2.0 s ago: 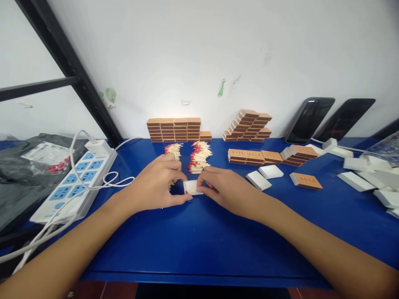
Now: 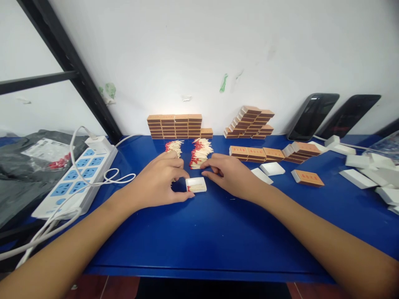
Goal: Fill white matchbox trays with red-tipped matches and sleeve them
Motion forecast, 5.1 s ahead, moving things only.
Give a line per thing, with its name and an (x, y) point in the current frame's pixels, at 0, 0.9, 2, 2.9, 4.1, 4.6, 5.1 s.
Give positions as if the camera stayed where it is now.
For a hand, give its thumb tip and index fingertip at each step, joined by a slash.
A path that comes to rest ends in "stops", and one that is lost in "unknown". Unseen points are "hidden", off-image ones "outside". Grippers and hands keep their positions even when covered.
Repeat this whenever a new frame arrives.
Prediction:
right hand: (205, 173)/(201, 172) (205, 170)/(205, 174) (200, 170)/(201, 171) (200, 170)/(202, 171) (207, 177)/(209, 181) (205, 181)/(205, 184) (210, 168)/(213, 170)

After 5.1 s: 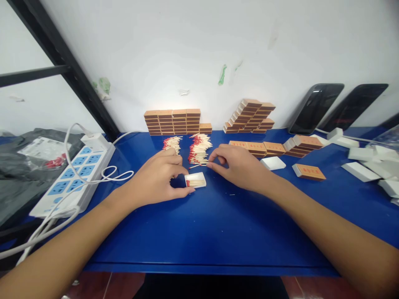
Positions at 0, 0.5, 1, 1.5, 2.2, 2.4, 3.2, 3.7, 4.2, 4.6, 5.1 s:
right hand: (209, 163)/(212, 166) (213, 166)/(214, 169) (203, 168)/(201, 169) (203, 166)/(203, 168) (207, 164)/(208, 166) (205, 165)/(208, 169) (204, 164)/(206, 168) (207, 162)/(209, 165) (207, 162)/(209, 165) (204, 165)/(209, 169) (207, 163)/(208, 166)

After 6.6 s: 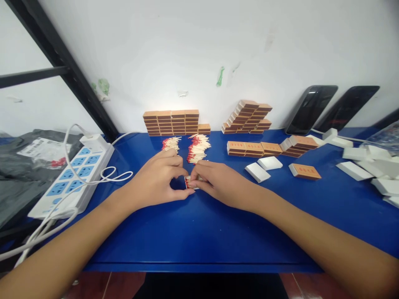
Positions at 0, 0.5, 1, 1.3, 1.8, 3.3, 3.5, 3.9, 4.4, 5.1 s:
right hand: (193, 182)/(195, 185) (199, 172)/(199, 176) (209, 163)/(209, 165) (208, 163)/(207, 164) (207, 164)/(208, 167) (201, 177)/(202, 179) (201, 171)/(201, 172) (200, 165)/(197, 164) stops

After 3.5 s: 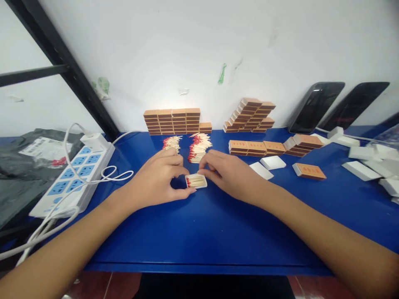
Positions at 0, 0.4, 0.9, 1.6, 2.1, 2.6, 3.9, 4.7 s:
right hand: (202, 171)/(202, 172) (201, 165)/(198, 164) (201, 164)/(197, 164) (201, 164)/(197, 163) (201, 164)/(201, 166) (202, 166)/(202, 168) (208, 163)/(205, 162) (207, 162)/(205, 163)

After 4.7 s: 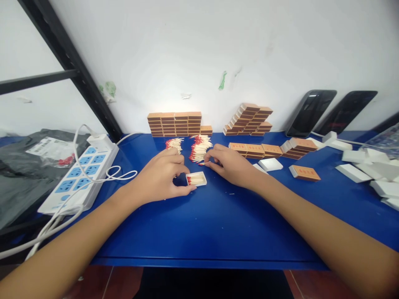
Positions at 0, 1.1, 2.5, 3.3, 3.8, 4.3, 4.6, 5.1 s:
right hand: (208, 163)/(206, 164) (207, 164)/(210, 168) (205, 162)/(201, 163) (203, 172)/(205, 176) (203, 173)/(207, 176) (206, 161)/(202, 160) (201, 162)/(200, 163) (205, 164)/(206, 166)

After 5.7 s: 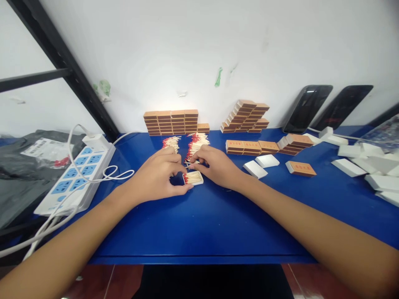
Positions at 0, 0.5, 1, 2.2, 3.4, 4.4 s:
pinch of red-tipped matches: (189, 166) (192, 164) (194, 166) (192, 179) hidden hidden
right hand: (191, 165)/(192, 165) (188, 169)/(193, 166) (200, 166)/(202, 170) (197, 178)/(199, 181) (197, 165)/(201, 167) (201, 172)/(206, 176)

